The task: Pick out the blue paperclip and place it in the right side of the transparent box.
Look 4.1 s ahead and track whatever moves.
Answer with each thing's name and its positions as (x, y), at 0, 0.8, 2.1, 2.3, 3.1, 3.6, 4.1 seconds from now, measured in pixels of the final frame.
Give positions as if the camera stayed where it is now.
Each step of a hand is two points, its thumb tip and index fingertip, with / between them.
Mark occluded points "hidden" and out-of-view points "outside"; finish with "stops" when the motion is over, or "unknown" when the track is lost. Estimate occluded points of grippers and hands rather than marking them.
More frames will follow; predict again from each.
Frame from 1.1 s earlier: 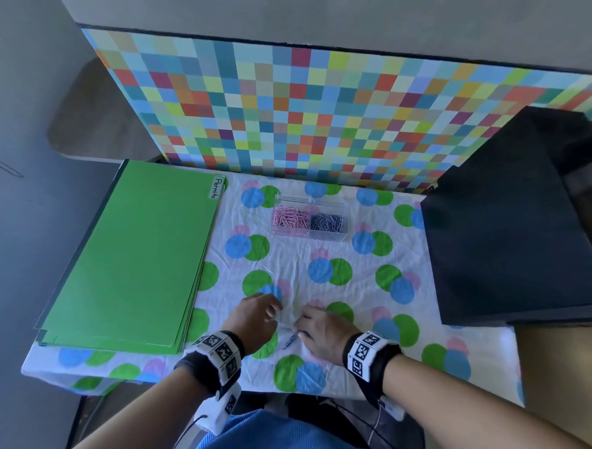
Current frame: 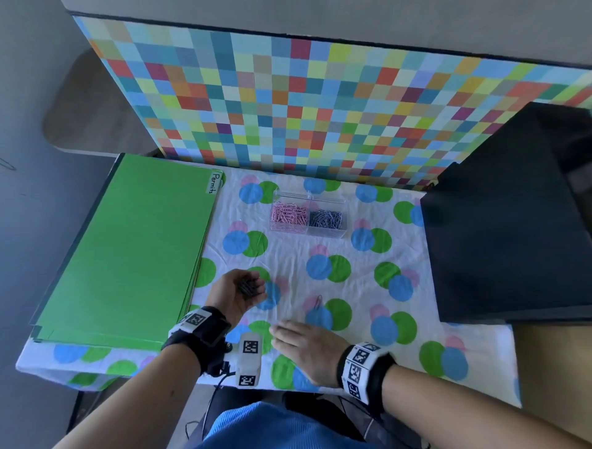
bunch of blue paperclips: (247, 287) (283, 294) (284, 293) (287, 295) (290, 291) (309, 253) hidden
left hand: (248, 275)/(258, 277) (282, 275)/(298, 280) (284, 276)/(296, 283) (288, 279)/(300, 286) (290, 276)/(302, 283) (305, 236)/(320, 242) (331, 189)/(330, 195)
right hand: (300, 358)/(279, 345) (297, 289)/(289, 283) (332, 320)/(318, 314) (327, 303)/(322, 306) (331, 320)/(320, 318) (336, 252)/(329, 245) (364, 229)/(359, 220)

